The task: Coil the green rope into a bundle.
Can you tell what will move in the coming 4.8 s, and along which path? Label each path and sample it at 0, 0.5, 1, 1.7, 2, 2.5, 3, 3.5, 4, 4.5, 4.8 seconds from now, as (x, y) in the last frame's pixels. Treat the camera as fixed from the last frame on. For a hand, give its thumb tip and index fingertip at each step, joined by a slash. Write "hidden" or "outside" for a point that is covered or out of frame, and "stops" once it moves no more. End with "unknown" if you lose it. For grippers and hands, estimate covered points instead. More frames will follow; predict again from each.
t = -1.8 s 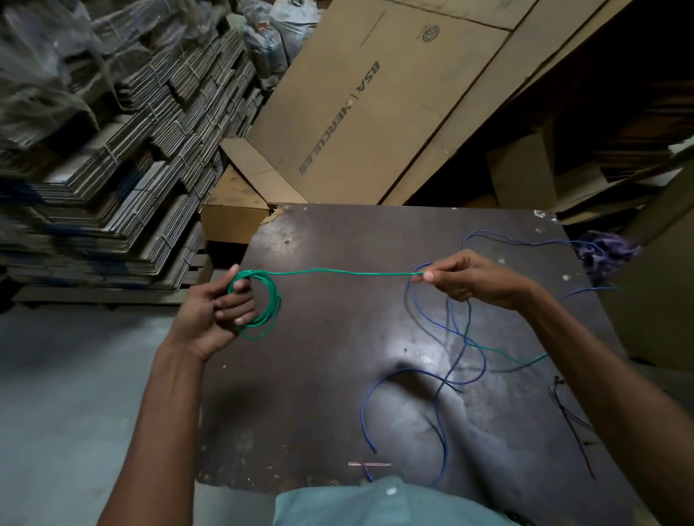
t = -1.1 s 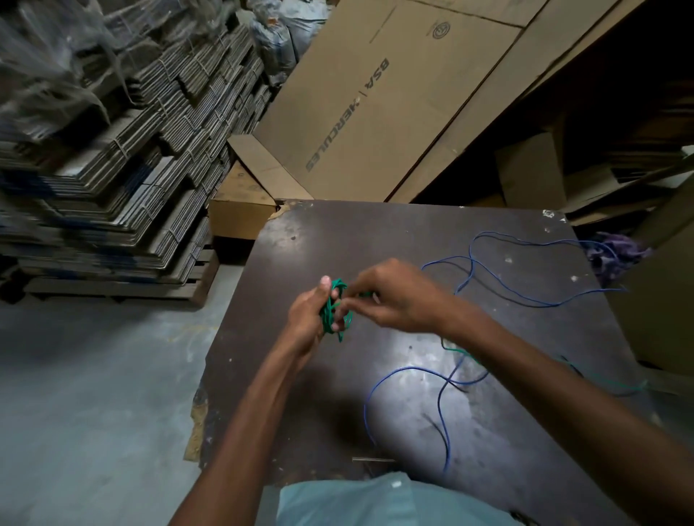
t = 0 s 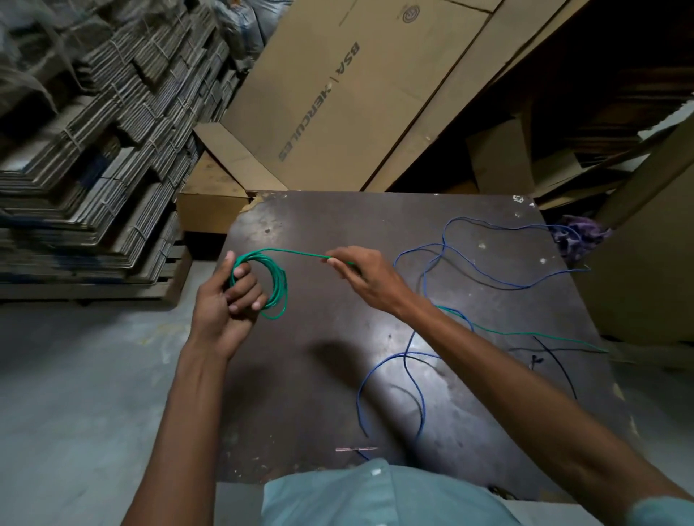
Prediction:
green rope: (264, 281) (253, 274) (304, 288) (304, 293) (308, 296) (336, 304) (302, 283) (309, 284) (322, 285) (336, 298) (346, 299)
left hand: (234, 252)/(241, 273) (220, 258)/(237, 271) (284, 262)/(300, 288) (282, 263)/(293, 288) (291, 269)/(303, 292) (316, 277)/(327, 300) (276, 270)/(281, 281) (275, 265)/(298, 279) (299, 263)/(307, 284) (316, 265)/(323, 291) (319, 271)/(330, 296)
right hand: (330, 259)/(329, 265) (355, 287)/(342, 286) (294, 263)/(299, 253) (330, 237)/(333, 241) (346, 225)/(346, 236) (359, 199)/(361, 214) (334, 299)/(337, 296) (332, 328)/(338, 297) (352, 290)/(348, 275) (346, 259)/(349, 298) (361, 259)/(351, 303)

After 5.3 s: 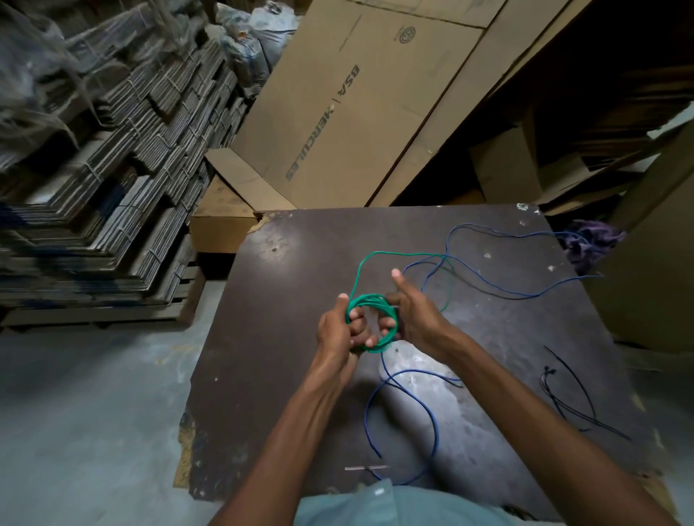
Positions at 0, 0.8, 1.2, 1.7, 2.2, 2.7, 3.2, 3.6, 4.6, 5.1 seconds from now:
green rope: (372, 320) (368, 325) (332, 317) (308, 297) (289, 285) (318, 287) (335, 310) (274, 291) (289, 294) (330, 312)
left hand: (347, 297)/(355, 319) (347, 288)/(357, 322) (311, 281)/(322, 313) (277, 265)/(294, 286) (263, 272)/(277, 282) (310, 272)/(324, 293) (318, 280)/(317, 309) (247, 277)/(253, 294) (261, 277)/(278, 288) (325, 287)/(331, 298)
right hand: (383, 276)/(373, 316) (367, 250)/(351, 251) (369, 225)/(396, 242) (403, 235)/(416, 244) (361, 339)/(344, 334) (319, 286)/(333, 272) (349, 255)/(360, 258) (412, 245)/(406, 246) (340, 370)/(315, 374) (315, 282)/(297, 276)

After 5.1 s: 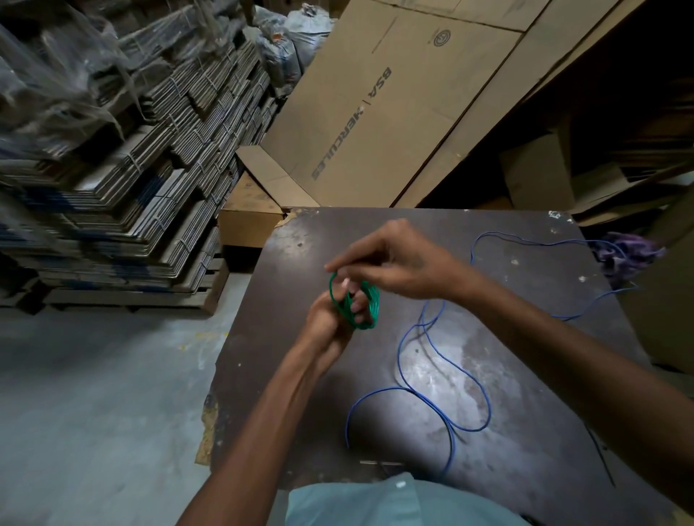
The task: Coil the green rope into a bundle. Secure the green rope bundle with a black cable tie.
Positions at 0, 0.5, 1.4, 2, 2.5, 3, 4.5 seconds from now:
green rope: (358, 303) (367, 300) (374, 305) (408, 337) (412, 331) (432, 330) (500, 386)
left hand: (353, 279)/(359, 289) (343, 272)/(354, 293) (361, 281)/(365, 306) (388, 305)/(400, 328) (387, 307)/(402, 330) (383, 288)/(420, 319) (478, 358)/(488, 380)
right hand: (346, 272)/(330, 265) (372, 246)/(366, 240) (393, 261)/(389, 304) (410, 285)/(410, 315) (425, 307)/(424, 323) (450, 308)/(444, 322) (620, 410)/(622, 405)

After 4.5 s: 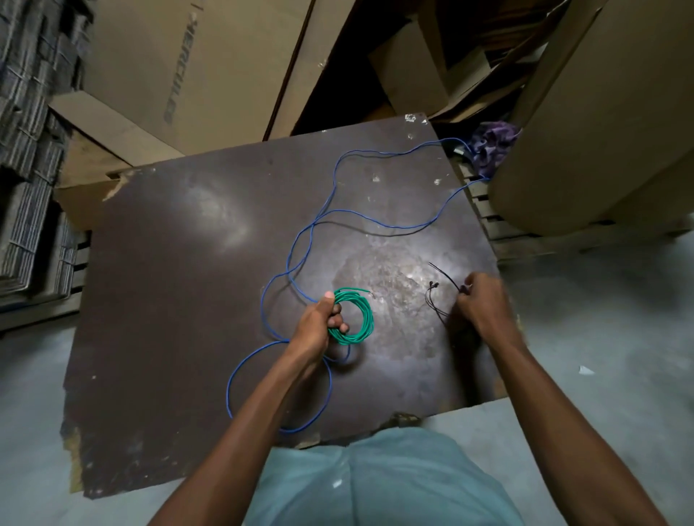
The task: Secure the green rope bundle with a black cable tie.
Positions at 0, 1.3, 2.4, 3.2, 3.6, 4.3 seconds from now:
green rope: (351, 316) (295, 320) (289, 318) (230, 320) (229, 327) (227, 337)
black cable tie: (447, 313) (401, 284) (358, 282) (196, 357) (180, 355) (152, 342)
left hand: (329, 294)/(337, 315) (265, 303)/(277, 320) (260, 297)/(269, 318) (206, 299)/(217, 320) (203, 310)/(215, 336) (199, 310)/(222, 325)
right hand: (463, 299)/(465, 293) (402, 284)/(397, 292) (378, 286)/(368, 282) (255, 339)/(254, 342) (240, 336)/(251, 344) (234, 324)/(242, 334)

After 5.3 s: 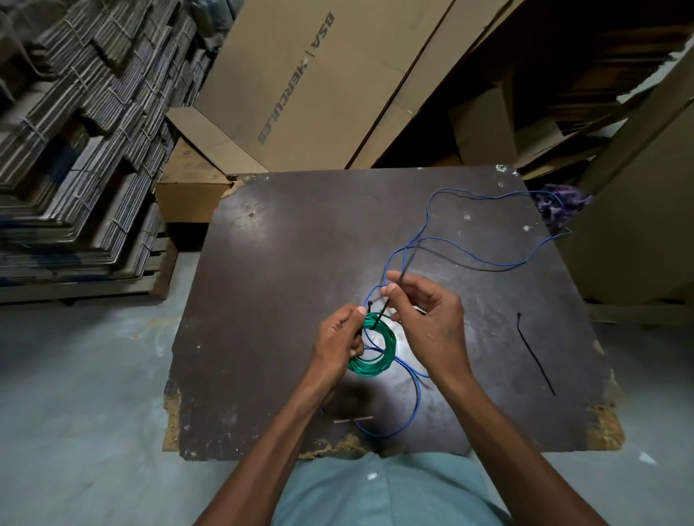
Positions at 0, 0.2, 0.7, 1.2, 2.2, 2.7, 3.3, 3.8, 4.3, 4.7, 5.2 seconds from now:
green rope: (372, 345) (374, 351) (367, 355) (374, 359) (364, 350) (361, 348) (344, 344) (349, 338) (357, 339) (363, 342) (363, 342)
black cable tie: (385, 304) (392, 316) (390, 339) (383, 315) (385, 321) (394, 341) (351, 374) (378, 320) (374, 306) stops
left hand: (362, 310)/(364, 326) (367, 315)/(368, 333) (364, 321)/(366, 338) (370, 323)/(372, 342) (376, 329)/(374, 340) (376, 327)/(372, 340) (352, 313)/(349, 330) (354, 308)/(354, 325) (359, 308)/(359, 325) (366, 309)/(366, 324) (363, 311)/(365, 326)
right hand: (391, 286)/(388, 276) (398, 275)/(385, 271) (390, 319)/(387, 315) (393, 319)/(386, 311) (388, 322)/(382, 312) (392, 306)/(388, 309) (387, 383)/(373, 355) (388, 307)/(385, 286) (385, 301)/(380, 287) (389, 302)/(388, 301) (387, 302)/(385, 299)

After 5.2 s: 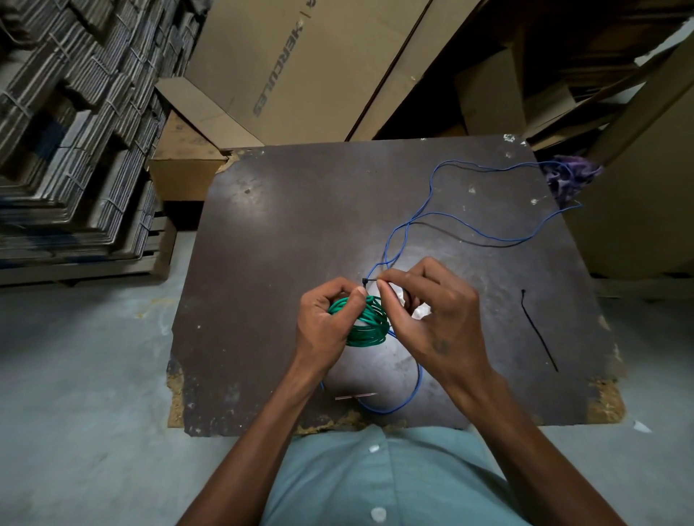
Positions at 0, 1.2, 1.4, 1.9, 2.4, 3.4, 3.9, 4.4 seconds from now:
green rope: (363, 322) (364, 322) (364, 322) (363, 323) (363, 322) (361, 325) (376, 327) (378, 327)
left hand: (363, 290)/(365, 305) (366, 291)/(369, 305) (367, 291)/(368, 305) (370, 291)/(368, 306) (370, 293)/(369, 305) (372, 296)/(371, 309) (374, 291)/(374, 309) (379, 290)/(379, 309)
right hand: (388, 281)/(386, 277) (395, 282)/(392, 280) (397, 283)/(394, 282) (392, 286)/(389, 286) (393, 287)/(392, 286) (393, 285)/(386, 277) (402, 279)/(399, 276) (397, 285)/(395, 283)

